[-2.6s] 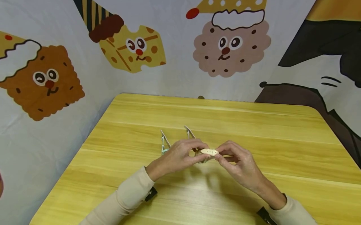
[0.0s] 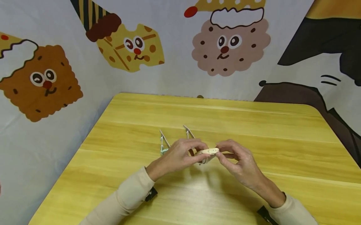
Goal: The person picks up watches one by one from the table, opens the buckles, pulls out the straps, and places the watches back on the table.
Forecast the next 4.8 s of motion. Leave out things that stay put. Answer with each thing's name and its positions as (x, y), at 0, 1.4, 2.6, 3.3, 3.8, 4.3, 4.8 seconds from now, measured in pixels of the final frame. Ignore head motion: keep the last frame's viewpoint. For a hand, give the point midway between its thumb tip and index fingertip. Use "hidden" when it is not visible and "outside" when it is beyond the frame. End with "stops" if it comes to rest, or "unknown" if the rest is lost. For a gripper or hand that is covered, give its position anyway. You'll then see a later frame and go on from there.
right hand: (218, 152) (220, 150) (221, 148) (215, 157) (215, 157) (217, 160) (215, 156)

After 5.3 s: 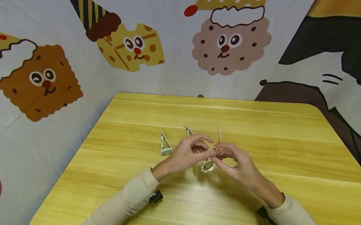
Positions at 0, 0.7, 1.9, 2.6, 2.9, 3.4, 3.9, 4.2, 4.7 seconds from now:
left hand: (215, 151) (213, 155) (213, 157) (211, 154) (211, 152) (210, 148) (208, 145) (207, 144) (206, 142)
right hand: (216, 154) (216, 151) (218, 157) (216, 156) (217, 157) (217, 161) stops

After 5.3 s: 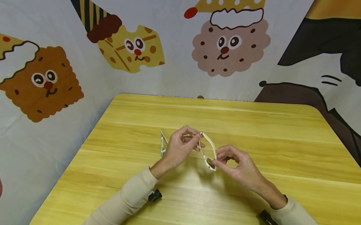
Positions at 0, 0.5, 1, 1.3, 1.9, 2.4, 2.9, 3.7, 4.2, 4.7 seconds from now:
cream wristwatch: (209, 154) (213, 152) (213, 149) (214, 149) (217, 148) (223, 143) (219, 144) stops
left hand: (201, 137) (210, 139) (208, 134) (209, 135) (214, 140) (220, 150) (217, 148) stops
right hand: (216, 159) (222, 151) (217, 154) (213, 155) (218, 153) (224, 144) (221, 146) (221, 148) stops

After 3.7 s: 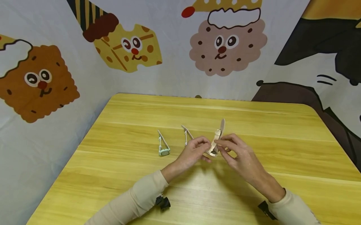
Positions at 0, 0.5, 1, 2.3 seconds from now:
cream wristwatch: (216, 142) (217, 142) (217, 143) (234, 143)
left hand: (214, 147) (215, 147) (215, 147) (205, 143)
right hand: (219, 147) (219, 148) (218, 150) (237, 145)

